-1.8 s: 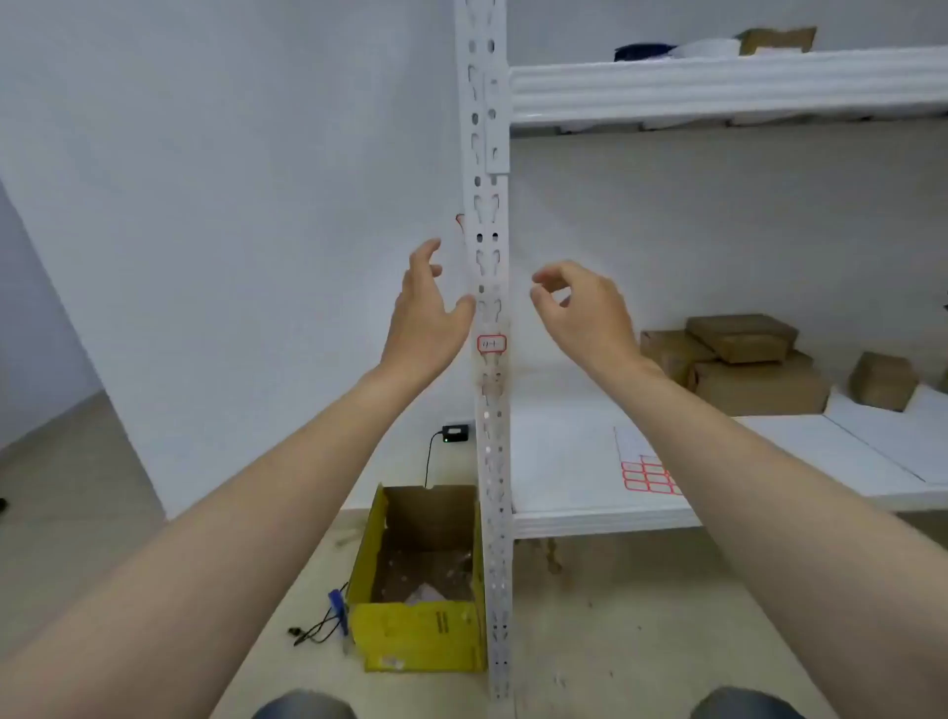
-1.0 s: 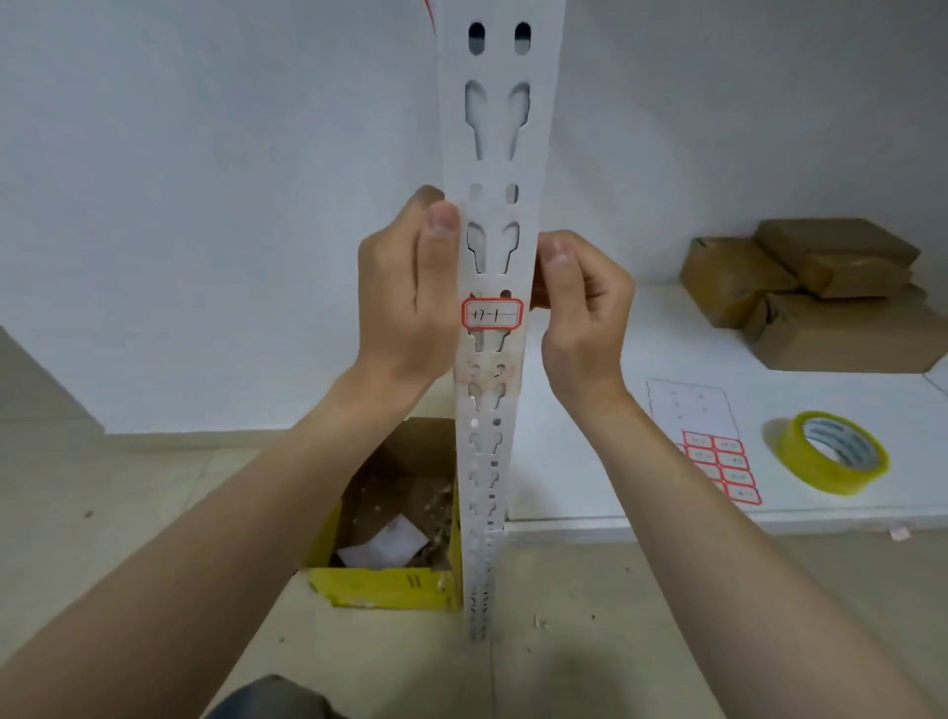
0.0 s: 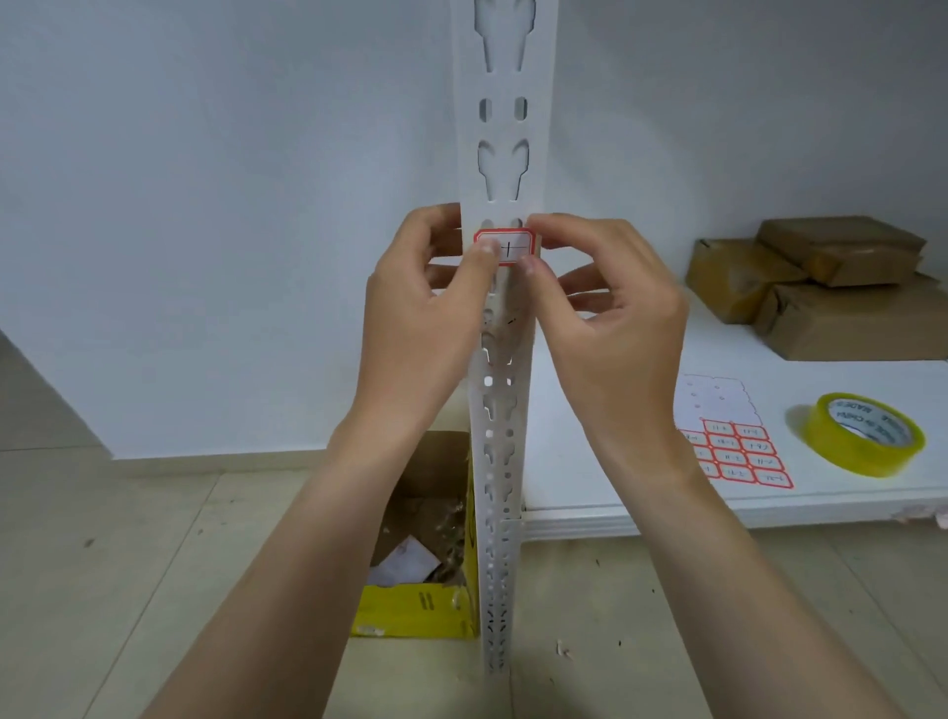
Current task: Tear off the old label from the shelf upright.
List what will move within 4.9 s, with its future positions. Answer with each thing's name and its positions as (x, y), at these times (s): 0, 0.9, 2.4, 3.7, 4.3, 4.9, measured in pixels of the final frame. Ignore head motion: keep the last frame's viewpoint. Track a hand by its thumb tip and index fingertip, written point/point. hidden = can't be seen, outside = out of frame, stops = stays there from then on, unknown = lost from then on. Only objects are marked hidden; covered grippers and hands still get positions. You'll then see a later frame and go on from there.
right hand: (532, 251)/(539, 216) (537, 252)/(544, 223) (537, 247)/(539, 234) (529, 248)/(544, 237) (530, 248)/(542, 238) (527, 247)/(538, 243)

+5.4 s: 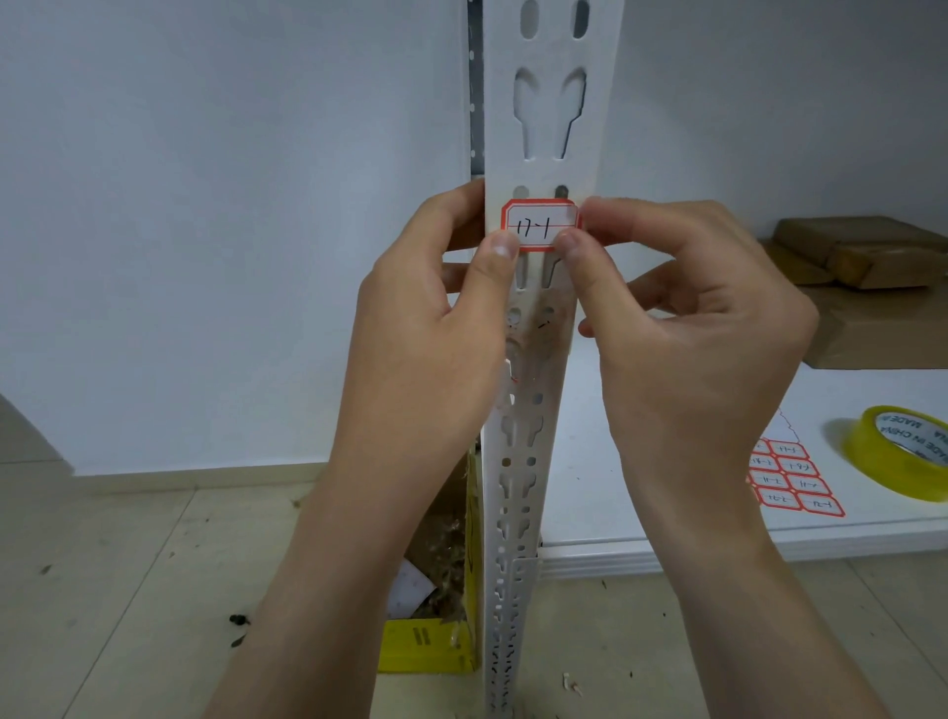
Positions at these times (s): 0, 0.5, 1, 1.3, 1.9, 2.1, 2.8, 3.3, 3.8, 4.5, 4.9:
right hand: (582, 227)/(592, 208) (582, 228)/(588, 212) (583, 229)/(590, 214) (584, 224)/(589, 216) (589, 209)/(594, 195) (587, 207)/(591, 202) (581, 214)/(580, 216) (586, 218)/(585, 219) (572, 217)/(618, 194) (583, 210)/(583, 209) (585, 215)/(579, 219)

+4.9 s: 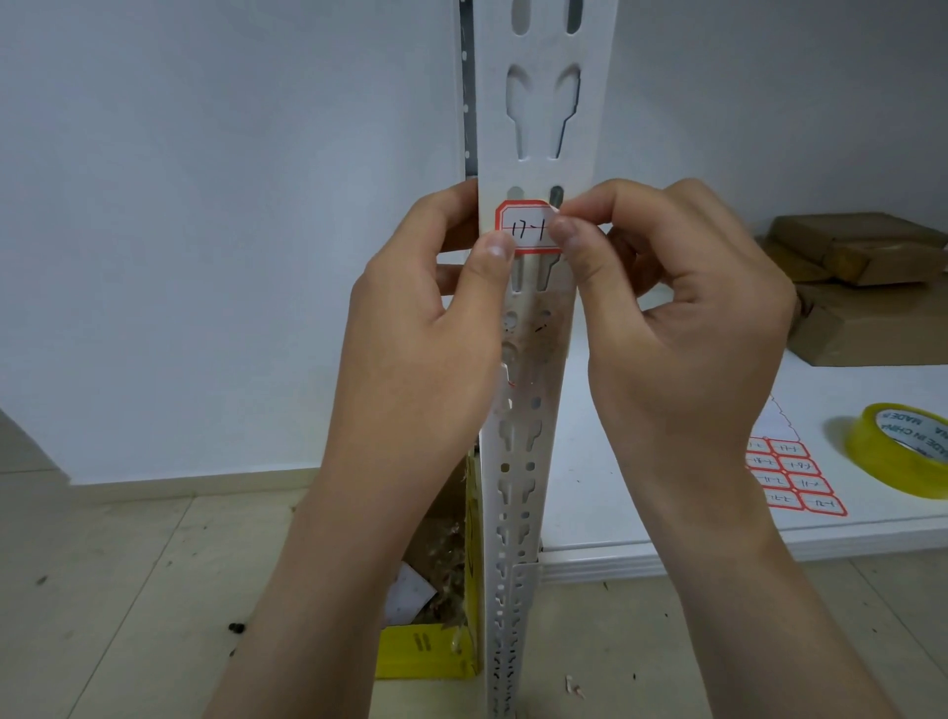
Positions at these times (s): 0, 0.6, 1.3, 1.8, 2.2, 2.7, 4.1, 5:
left hand: (491, 227)/(504, 182) (489, 223)/(506, 182) (489, 223)/(506, 182) (488, 225)/(502, 183) (493, 222)/(515, 180) (511, 239)/(511, 178) stops
right hand: (579, 215)/(574, 218) (577, 217)/(571, 224) (573, 226)/(568, 230) (590, 230)/(615, 205) (581, 225)/(585, 216) (579, 225)/(572, 235) (564, 234)/(558, 254) (572, 232)/(566, 235)

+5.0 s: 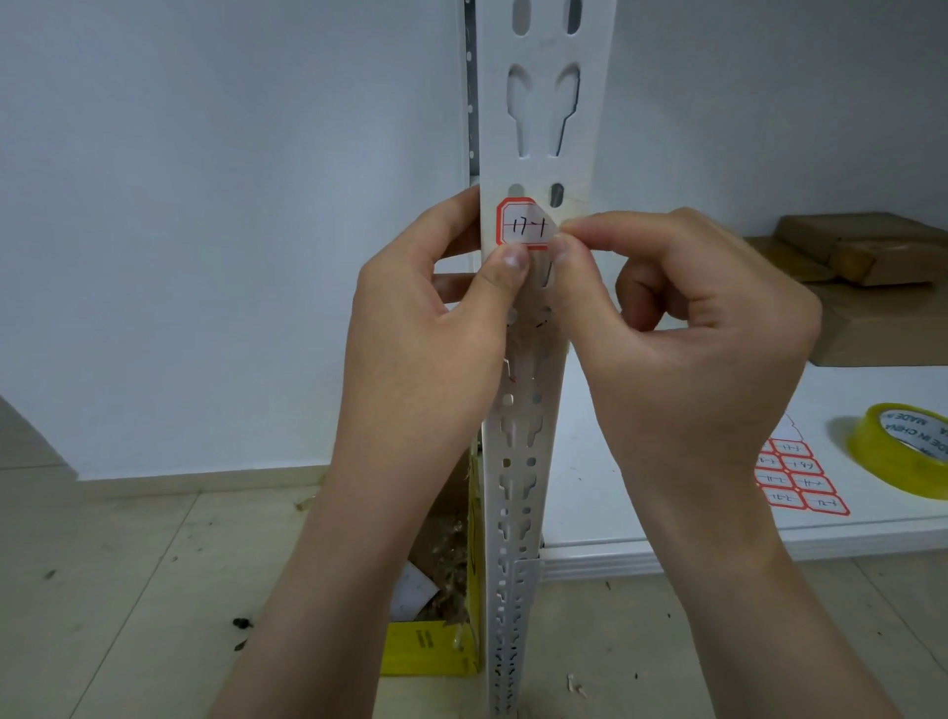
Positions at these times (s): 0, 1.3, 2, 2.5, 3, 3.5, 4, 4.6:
red-bordered label marked 17-1: (527, 222) (527, 224) (521, 223) (519, 224) (517, 225) (515, 228) (513, 232) (512, 239)
left hand: (512, 236)/(505, 176) (512, 242)/(506, 183) (511, 243)/(511, 182) (512, 240)/(519, 183) (506, 248)/(521, 189) (507, 247)/(521, 184) (505, 250)/(523, 193) (504, 250)/(535, 177)
right hand: (573, 230)/(568, 233) (554, 244)/(557, 251) (547, 246)/(558, 262) (545, 249)/(551, 270) (535, 257)/(546, 281) (533, 261)/(542, 292) (532, 266)/(541, 303) (530, 272)/(539, 310)

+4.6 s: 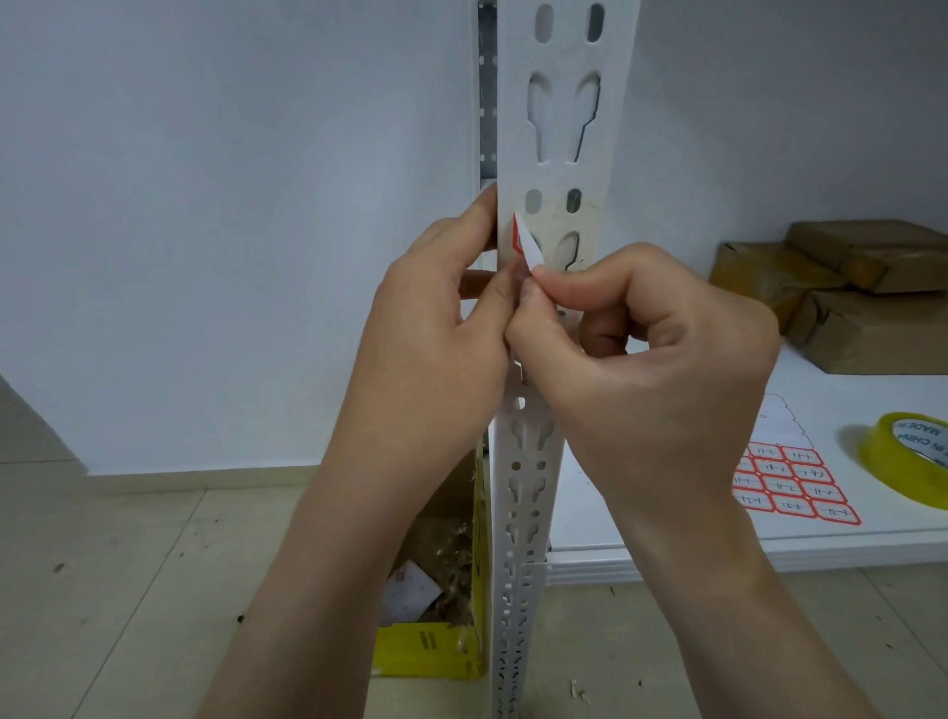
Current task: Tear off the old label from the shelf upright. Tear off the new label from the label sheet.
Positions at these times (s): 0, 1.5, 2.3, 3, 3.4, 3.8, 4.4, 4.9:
red-bordered label marked 17-1: (527, 243) (526, 259) (671, 166) (714, 425) (778, 507) (679, 530) (655, 500) (645, 518)
left hand: (519, 253)/(551, 182) (520, 270)/(549, 189) (563, 193)/(565, 184) (611, 397)/(493, 285) (749, 480)/(662, 351) (643, 453)/(671, 410) (607, 464)/(626, 430) (599, 470)/(609, 430)
right hand: (545, 276)/(553, 314) (550, 284)/(567, 322) (658, 254)/(712, 190) (727, 421)/(743, 428) (782, 503)/(793, 507) (682, 519)/(702, 524) (649, 498)/(674, 502) (638, 529)/(657, 522)

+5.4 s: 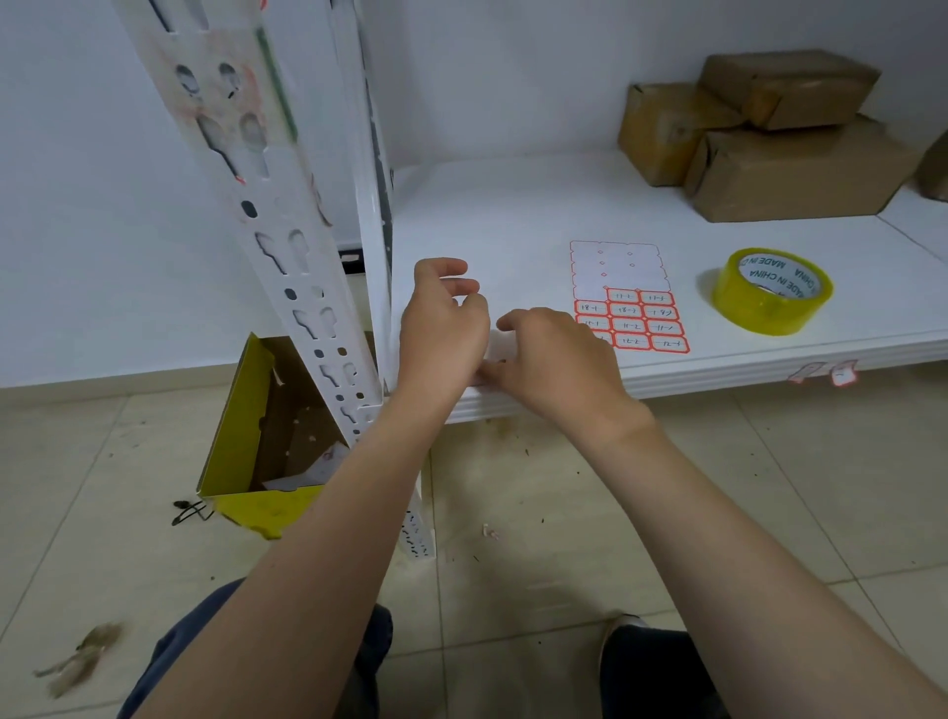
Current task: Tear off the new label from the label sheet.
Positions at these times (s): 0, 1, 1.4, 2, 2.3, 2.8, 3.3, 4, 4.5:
sheet of red-bordered labels: (627, 295) (596, 292) (585, 269) (582, 235) (580, 227) (587, 223) (592, 217) (594, 222) (579, 239)
small red-bordered sticker label: (624, 295) (584, 267) (566, 254) (597, 265) (597, 267) (596, 272) (599, 270) (617, 257) (660, 251)
left hand: (463, 301)/(461, 264) (522, 284)/(521, 267) (525, 257)/(544, 261) (564, 280)/(584, 263) (572, 281)/(592, 265) (582, 271)/(593, 253) (583, 266)/(592, 248) (553, 259)/(562, 252) (550, 257)/(565, 257)
right hand: (469, 361)/(503, 331) (604, 318)/(598, 321) (613, 311)/(583, 310) (601, 285)/(615, 265) (600, 285)/(614, 261) (607, 276)/(612, 267) (622, 265)/(617, 266) (650, 253)/(646, 263) (695, 253)/(683, 264)

